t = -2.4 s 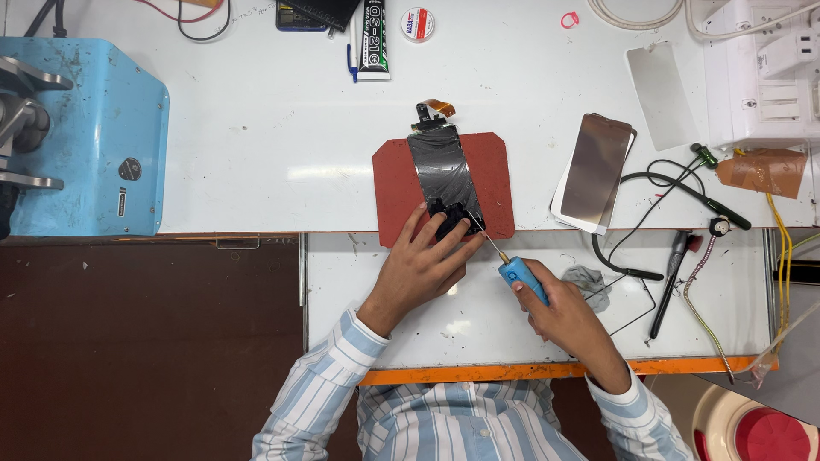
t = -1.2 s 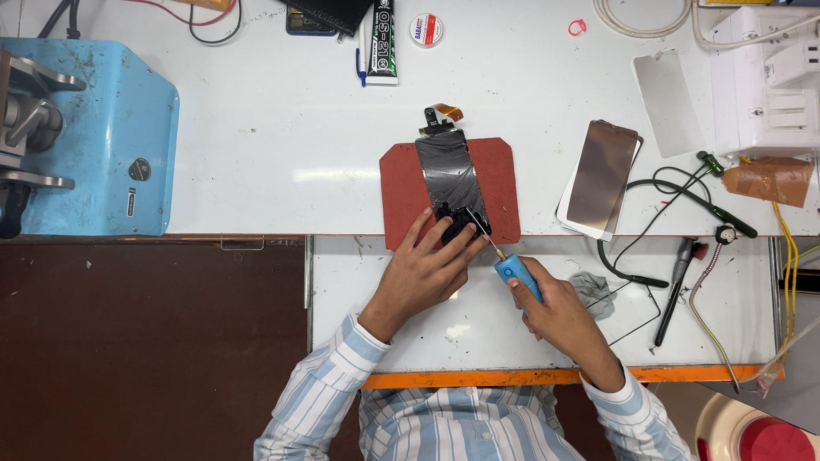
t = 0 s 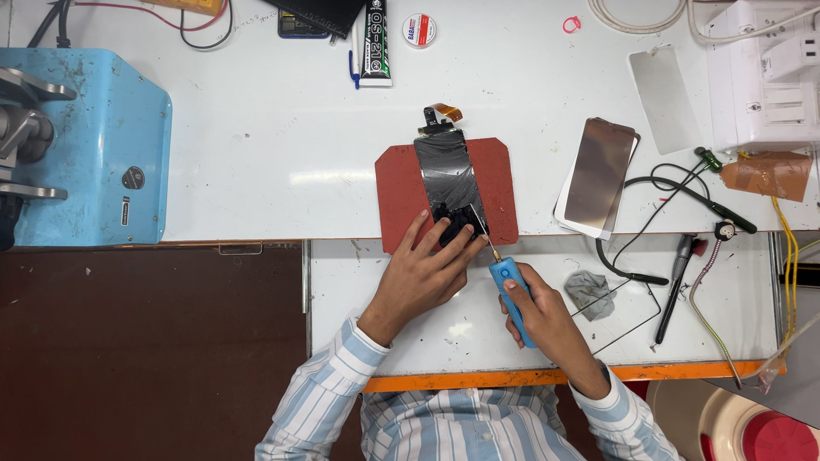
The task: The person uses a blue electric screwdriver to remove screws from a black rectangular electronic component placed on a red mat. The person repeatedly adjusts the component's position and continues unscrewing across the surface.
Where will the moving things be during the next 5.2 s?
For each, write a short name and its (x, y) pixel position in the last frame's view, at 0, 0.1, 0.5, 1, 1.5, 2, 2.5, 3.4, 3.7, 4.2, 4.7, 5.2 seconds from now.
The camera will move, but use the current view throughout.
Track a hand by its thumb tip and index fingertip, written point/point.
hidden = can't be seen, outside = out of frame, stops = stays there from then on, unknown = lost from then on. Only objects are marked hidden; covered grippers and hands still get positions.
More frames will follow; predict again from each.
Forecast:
blue electric screwdriver: (511, 293) (511, 293) (513, 294) (516, 299) (523, 305) (522, 306) (518, 303) (525, 306) (525, 306) (525, 304) stops
left hand: (467, 271)/(486, 242) (468, 271)/(486, 241) (469, 271)/(488, 241) (468, 271)/(489, 241) (467, 271)/(487, 241) (468, 271)/(489, 241) (468, 272)/(489, 240) (467, 270)/(490, 239) (469, 271)/(490, 239) (467, 271)/(487, 239) (468, 270)/(486, 239) (452, 253)/(469, 238)
right hand: (508, 280)/(496, 280) (508, 281)/(495, 280) (511, 281)/(497, 281) (514, 287)/(499, 285) (520, 291)/(505, 293) (520, 292)/(504, 292) (517, 290)/(500, 287) (524, 293)/(509, 290) (523, 293)/(509, 292) (523, 292)/(508, 291) (521, 291)/(506, 293) (516, 294)/(507, 284)

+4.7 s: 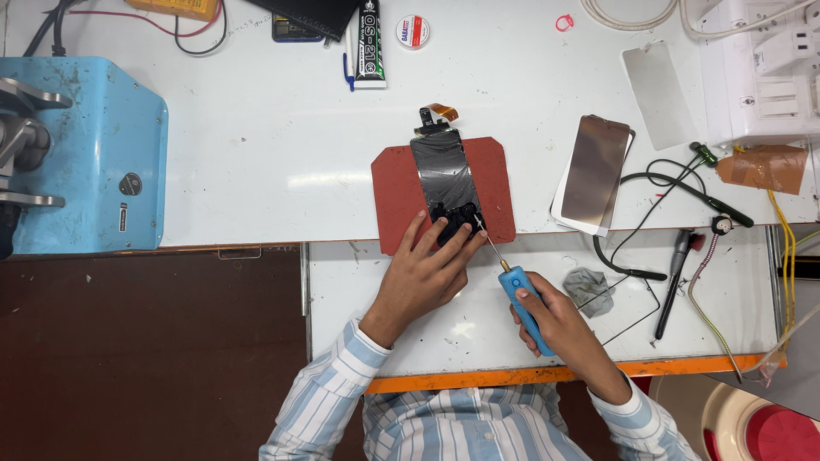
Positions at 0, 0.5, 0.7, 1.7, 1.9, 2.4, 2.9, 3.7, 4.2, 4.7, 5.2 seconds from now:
blue electric screwdriver: (523, 302) (520, 298) (517, 298) (515, 270) (530, 269) (536, 273) (516, 290) (507, 294) (497, 337) (498, 326) (497, 327)
black phone display panel with flex cable: (446, 184) (444, 183) (443, 183) (440, 188) (436, 189) (434, 186) (429, 181) stops
left hand: (467, 270)/(484, 238) (451, 253)/(467, 237) (448, 252)/(464, 237) (428, 256)/(447, 242) (420, 255)/(435, 243) (400, 253)/(414, 244) (435, 250)/(428, 215) (441, 271)/(421, 265) (373, 270)/(364, 267) (325, 235)/(251, 211) (440, 232)/(392, 197)
right hand: (520, 290)/(506, 292) (515, 293)/(506, 282) (513, 290)/(504, 279) (515, 257)/(497, 254) (531, 258)/(513, 252) (535, 262)/(522, 265) (513, 280)/(499, 280) (505, 285)/(491, 285) (499, 340)/(473, 317) (497, 326)/(479, 309) (495, 324)/(477, 308)

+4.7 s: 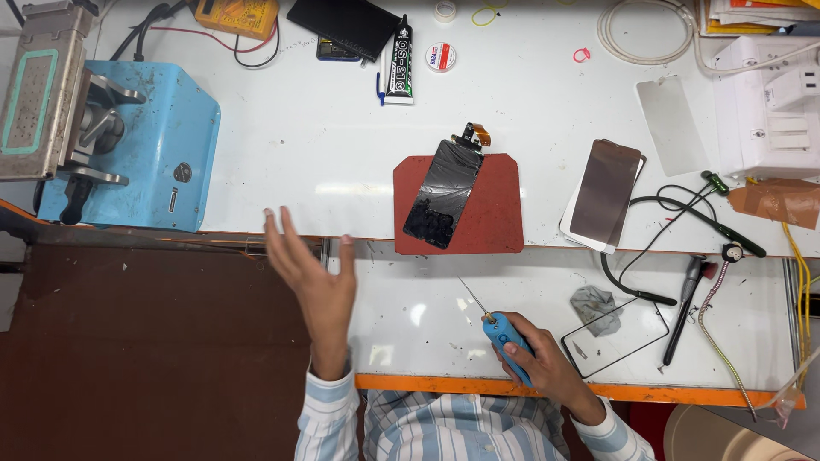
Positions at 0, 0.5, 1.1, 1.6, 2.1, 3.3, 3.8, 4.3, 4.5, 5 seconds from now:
blue electric screwdriver: (506, 343) (504, 344) (520, 328) (524, 325) (528, 324) (496, 249) stops
black phone display panel with flex cable: (445, 193) (447, 193) (462, 198) (475, 196) (486, 190) (471, 199) (477, 194) stops
left hand: (345, 237)/(281, 209) (455, 244)/(411, 207) (449, 253)/(423, 180) (478, 250)/(452, 172) (461, 225)/(460, 180) (509, 160)/(513, 153) (487, 141)/(506, 131) (505, 160)/(496, 161) (508, 159)/(510, 157) (359, 106)/(361, 129)
right hand: (505, 342)/(488, 325) (502, 339)/(487, 324) (521, 327)/(504, 308) (525, 322)/(507, 305) (529, 322)/(511, 302) (505, 237)/(492, 213) (502, 240)/(493, 211) (504, 241)/(487, 219) (505, 240)/(490, 218) (512, 241)/(496, 216)

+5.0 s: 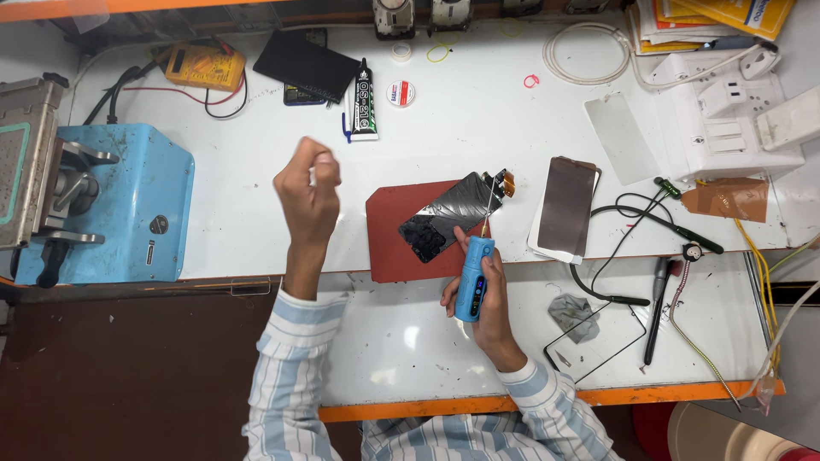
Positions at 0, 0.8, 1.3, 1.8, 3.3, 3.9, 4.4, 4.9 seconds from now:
blue electric screwdriver: (475, 271) (491, 338) (486, 341) (487, 338) (485, 331) (492, 318) (489, 311) (477, 313)
left hand: (327, 145)/(332, 166) (444, 288)/(448, 265) (447, 292)/(451, 267) (445, 293)/(451, 267) (454, 294)/(459, 261) (453, 292)/(454, 258) (454, 288)/(454, 254) (452, 282)/(450, 251)
right hand: (488, 258)/(473, 236) (493, 317)/(463, 321) (491, 317)/(459, 321) (493, 315)/(457, 320) (491, 310)/(459, 308) (494, 296)/(470, 304) (492, 288)/(465, 298) (480, 291)/(467, 313)

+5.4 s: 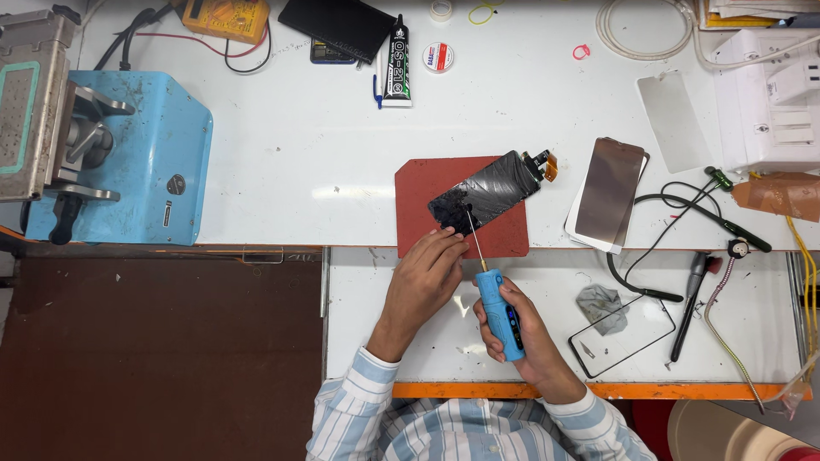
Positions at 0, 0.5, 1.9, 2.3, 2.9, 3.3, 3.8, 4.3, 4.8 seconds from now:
blue electric screwdriver: (497, 306) (499, 320) (484, 327) (485, 328) (482, 332) (479, 330) (478, 324) (489, 317) (520, 313)
left hand: (459, 261)/(464, 244) (463, 267)/(471, 247) (463, 272)/(471, 248) (461, 273)/(469, 246) (460, 274)/(468, 247) (460, 276)/(468, 245) (460, 274)/(476, 239) (461, 272)/(480, 238) (482, 260)/(479, 227)
right hand: (506, 287)/(479, 288) (505, 302)/(488, 303) (492, 310)/(473, 310) (493, 311)/(473, 310) (490, 314)/(468, 314) (490, 311)/(465, 307) (490, 306)/(468, 309) (507, 302)/(475, 289) (536, 300)/(511, 283)

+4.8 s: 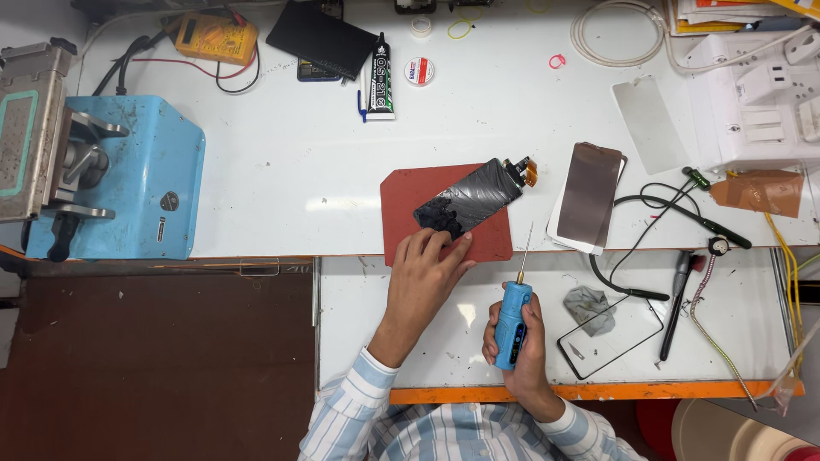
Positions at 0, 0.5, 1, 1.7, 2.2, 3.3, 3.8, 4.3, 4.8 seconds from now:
blue electric screwdriver: (512, 318) (495, 355) (484, 372) (489, 329) (487, 333) (488, 334) (490, 333) (493, 332) (527, 336)
left hand: (473, 265)/(468, 233) (474, 284)/(478, 281) (385, 280)/(384, 291) (441, 278)/(439, 247) (443, 286)/(443, 253) (426, 289)/(441, 252) (426, 292)/(442, 252) (428, 289)/(441, 251) (451, 248)/(442, 213)
right hand: (527, 304)/(503, 288) (502, 346)/(477, 326) (487, 382)/(471, 355) (487, 314)/(471, 319) (487, 314)/(472, 322) (490, 313)/(467, 317) (492, 311)/(469, 319) (495, 313)/(478, 323) (521, 325)/(510, 314)

